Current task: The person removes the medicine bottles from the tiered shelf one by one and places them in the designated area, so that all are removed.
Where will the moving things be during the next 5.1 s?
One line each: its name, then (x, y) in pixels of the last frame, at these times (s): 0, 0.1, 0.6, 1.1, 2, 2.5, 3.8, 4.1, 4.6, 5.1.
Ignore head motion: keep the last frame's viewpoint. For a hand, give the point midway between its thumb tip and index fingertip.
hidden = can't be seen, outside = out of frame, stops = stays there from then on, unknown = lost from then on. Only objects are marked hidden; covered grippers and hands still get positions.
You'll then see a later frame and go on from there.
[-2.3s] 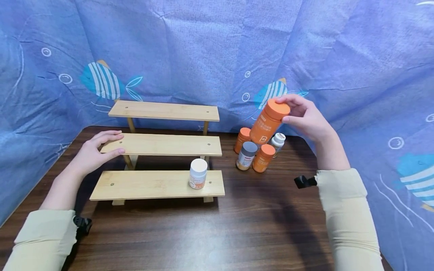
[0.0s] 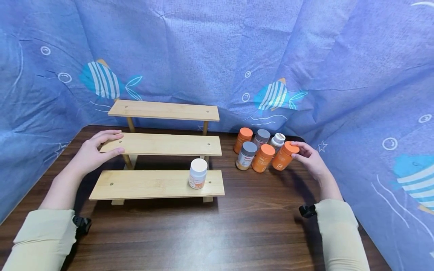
right hand: (292, 149) (291, 150) (287, 154) (287, 153) (292, 145) (290, 142) (258, 138) (245, 142) (223, 151) (208, 158)

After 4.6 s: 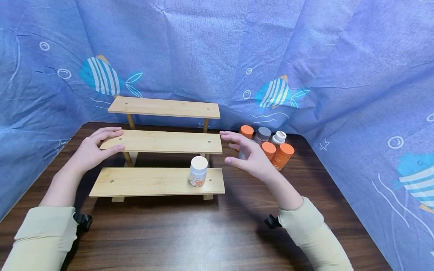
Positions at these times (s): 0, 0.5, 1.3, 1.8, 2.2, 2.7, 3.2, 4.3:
white medicine bottle with orange label: (198, 172) (198, 172) (198, 172) (198, 172) (203, 169) (213, 166) (226, 164) (248, 169)
right hand: (224, 149) (209, 156) (196, 166) (196, 165) (201, 162) (213, 159) (228, 157) (251, 163)

